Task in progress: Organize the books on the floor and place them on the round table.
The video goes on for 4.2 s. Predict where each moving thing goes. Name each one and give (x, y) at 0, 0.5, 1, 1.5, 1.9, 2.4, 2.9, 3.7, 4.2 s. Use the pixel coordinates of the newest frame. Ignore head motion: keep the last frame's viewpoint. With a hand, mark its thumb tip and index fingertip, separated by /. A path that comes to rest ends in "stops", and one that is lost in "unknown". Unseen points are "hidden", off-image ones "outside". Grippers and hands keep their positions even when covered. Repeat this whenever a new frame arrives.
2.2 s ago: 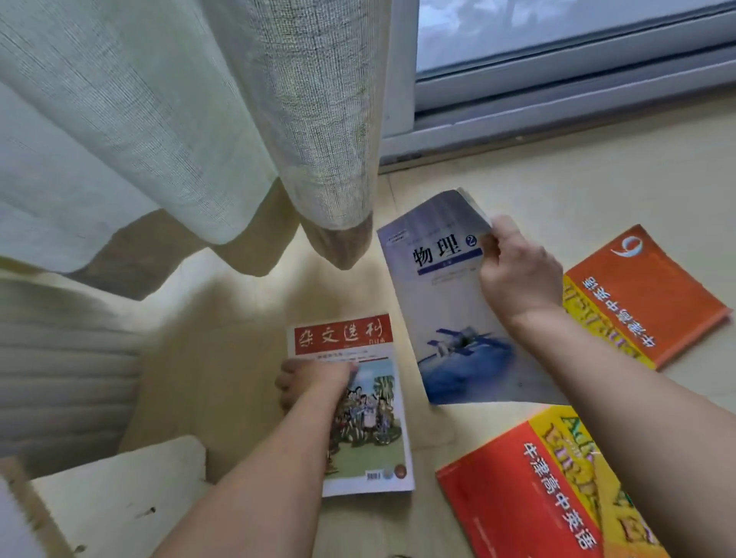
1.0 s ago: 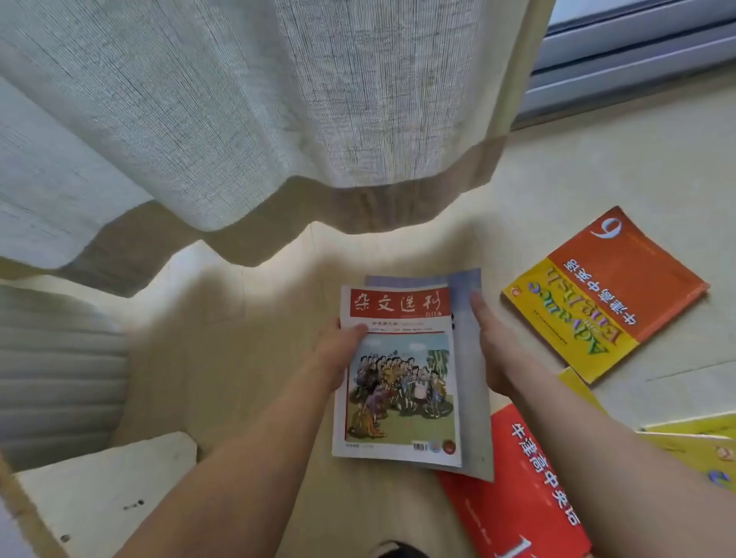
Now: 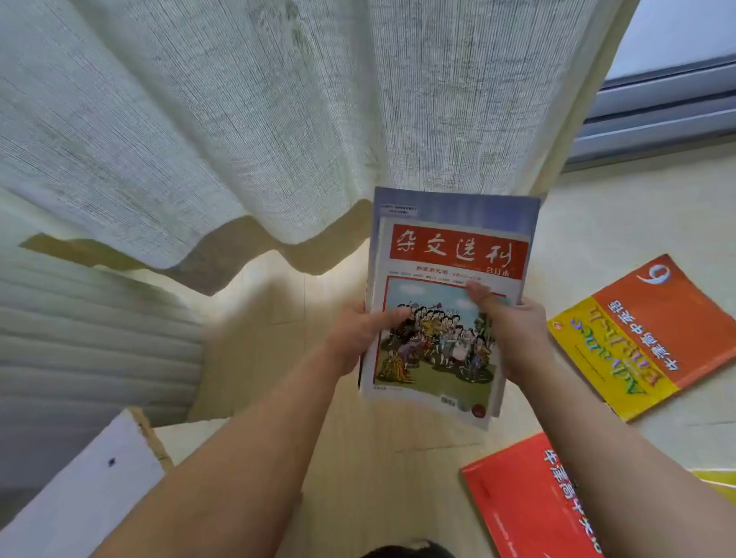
white magazine with red title and cartoon cover: (442, 320) (461, 481) hidden hidden outside outside outside outside outside
blue-purple physics textbook: (454, 209) (502, 206) hidden outside outside outside outside outside outside
left hand: (409, 316)/(407, 307) (329, 487)/(323, 492) unknown
right hand: (466, 288)/(472, 285) (519, 337)/(530, 370) unknown

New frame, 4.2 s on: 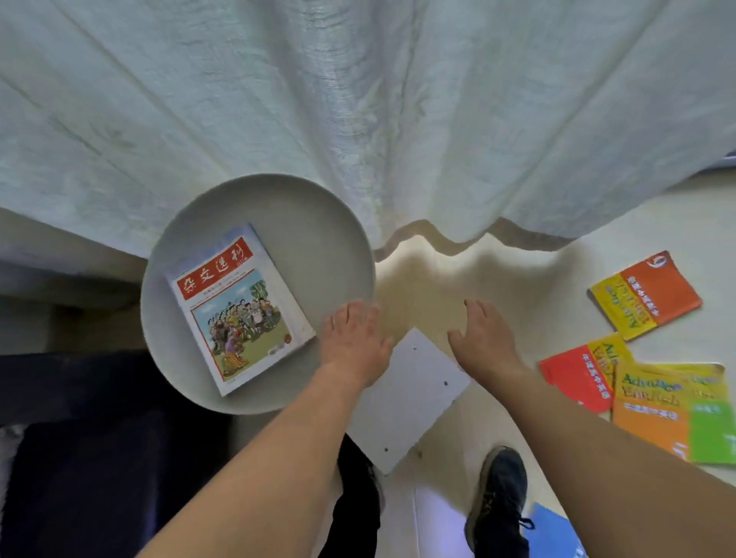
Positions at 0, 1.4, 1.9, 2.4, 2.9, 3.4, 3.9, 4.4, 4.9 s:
red and yellow English textbook 11: (587, 370) (587, 370) (590, 383) (584, 379) (585, 376) (574, 348) (333, 324) (204, 331) (206, 341)
orange and yellow English textbook 5: (651, 408) (651, 408) (669, 430) (644, 423) (656, 428) (673, 398) (432, 327) (286, 319) (255, 311)
left hand: (388, 332)/(372, 299) (591, 390)/(573, 356) (583, 384)/(562, 349) (582, 393)/(560, 367) (575, 371)/(570, 368) (552, 355)/(547, 349) (319, 343)/(323, 335) (193, 343)/(199, 340) (209, 365)/(209, 352)
right hand: (457, 329)/(468, 306) (649, 412)/(684, 420) (643, 408)/(704, 431) (637, 415)/(659, 443) (665, 442)/(664, 439) (700, 405)/(695, 399) (470, 324)/(464, 314) (310, 298)/(312, 294) (278, 294)/(267, 288)

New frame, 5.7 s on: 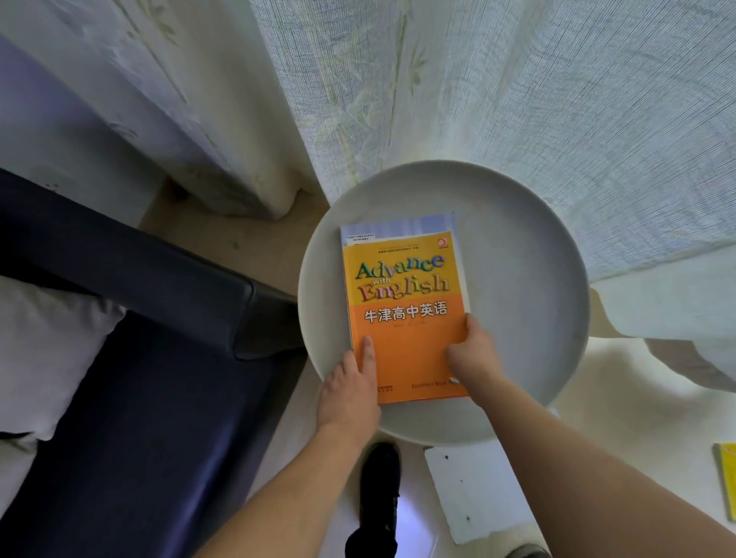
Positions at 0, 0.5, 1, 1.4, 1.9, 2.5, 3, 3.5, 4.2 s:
dark orange and yellow English textbook 9: (728, 480) (728, 480) (728, 480) (728, 480) (728, 480) (728, 480) outside outside outside
left hand: (376, 391)/(364, 329) (409, 388)/(383, 321) (620, 468)/(603, 406) outside outside outside outside outside unknown
right hand: (456, 348)/(449, 321) (498, 370)/(504, 346) (732, 536)/(733, 491) outside outside outside outside outside outside

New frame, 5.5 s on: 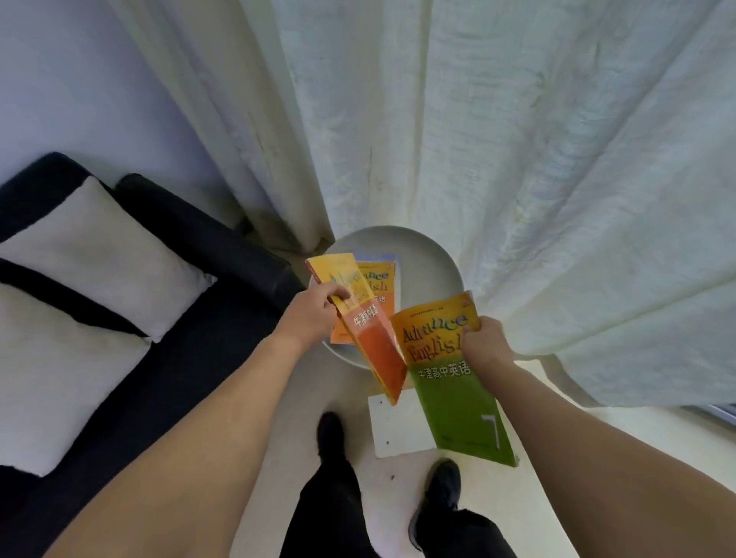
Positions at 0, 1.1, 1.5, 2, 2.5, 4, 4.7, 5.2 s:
dark orange and yellow English textbook 9: (362, 322) (336, 304) hidden hidden hidden hidden hidden hidden
green and yellow English textbook 7: (453, 377) (369, 303) (363, 297) (360, 296) (364, 297) (364, 297) hidden hidden
left hand: (335, 301)/(350, 298) (329, 286)/(331, 278) (348, 350)/(341, 306) (335, 333)/(335, 301) (340, 343)/(336, 303) (333, 486)/(316, 480) outside outside
right hand: (469, 329)/(461, 327) (385, 278)/(381, 279) (372, 316)/(397, 309) (378, 329)/(392, 319) (392, 333)/(402, 326) (384, 464)/(369, 442) outside outside

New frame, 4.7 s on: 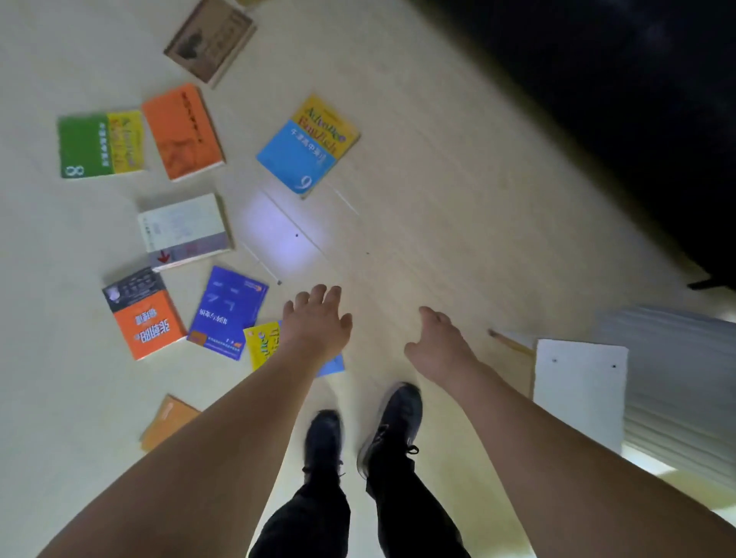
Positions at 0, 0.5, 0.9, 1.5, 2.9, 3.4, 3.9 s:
blue and yellow English textbook 10: (276, 347) (276, 347) (291, 357) (282, 347) (363, 186) (304, 154) (322, 163)
light blue and yellow English textbook 6: (307, 146) (307, 146) (307, 146) (307, 146) (307, 146) (274, 149) (359, 120)
left hand: (347, 313)/(334, 286) (272, 349)/(261, 317) (264, 350)/(261, 322) (234, 351)/(220, 332) (290, 170)/(284, 156) (277, 124)/(268, 124) (308, 156)/(310, 149)
right hand: (413, 345)/(422, 308) (301, 349)/(299, 315) (302, 341)/(307, 320) (291, 331)/(288, 323) (376, 193)/(380, 193) (316, 173)/(313, 173) (332, 170)/(339, 179)

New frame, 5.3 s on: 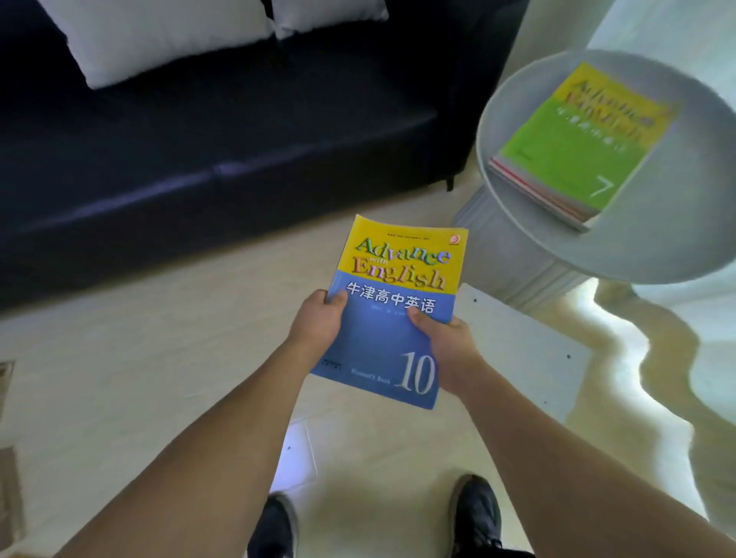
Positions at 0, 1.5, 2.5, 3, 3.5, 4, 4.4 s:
blue and yellow English textbook 10: (391, 308) (618, 122) (621, 126) (621, 126) hidden hidden hidden
left hand: (341, 287)/(342, 304) (558, 104)/(553, 103) (546, 123)/(527, 95) (337, 230)/(311, 201) (3, 438)/outside outside outside
right hand: (407, 314)/(405, 310) (637, 166)/(643, 162) (652, 164)/(681, 119) (448, 239)/(442, 180) (75, 398)/(74, 334) outside outside

